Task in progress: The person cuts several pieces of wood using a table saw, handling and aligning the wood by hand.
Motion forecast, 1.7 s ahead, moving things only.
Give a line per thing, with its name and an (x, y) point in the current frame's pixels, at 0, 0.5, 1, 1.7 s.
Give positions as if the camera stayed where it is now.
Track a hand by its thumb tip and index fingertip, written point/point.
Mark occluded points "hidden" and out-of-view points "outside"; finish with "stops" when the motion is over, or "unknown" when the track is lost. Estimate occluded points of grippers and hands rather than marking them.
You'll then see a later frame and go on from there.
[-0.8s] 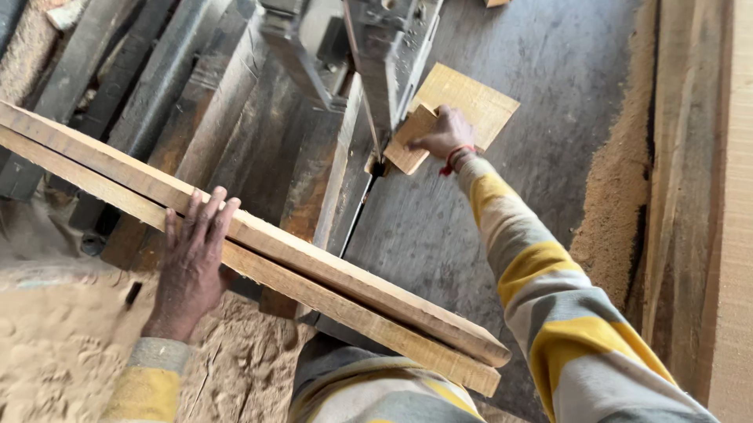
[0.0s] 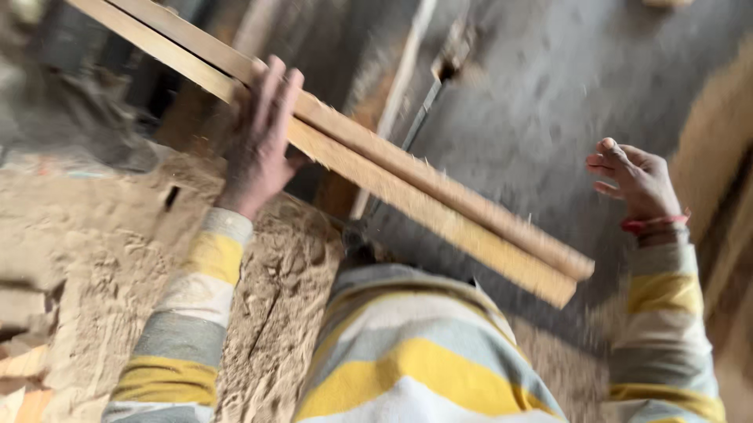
long wooden plank: (347, 133) (330, 145) (333, 152) (374, 158)
long wooden plank: (329, 154) (317, 167) (318, 175) (322, 189)
left hand: (303, 150)/(291, 74) (272, 186)/(266, 139) (238, 130)/(264, 132) (250, 153)/(237, 154)
right hand: (607, 139)/(598, 146) (567, 291)/(530, 252) (571, 309)/(542, 263) (563, 328)/(545, 297)

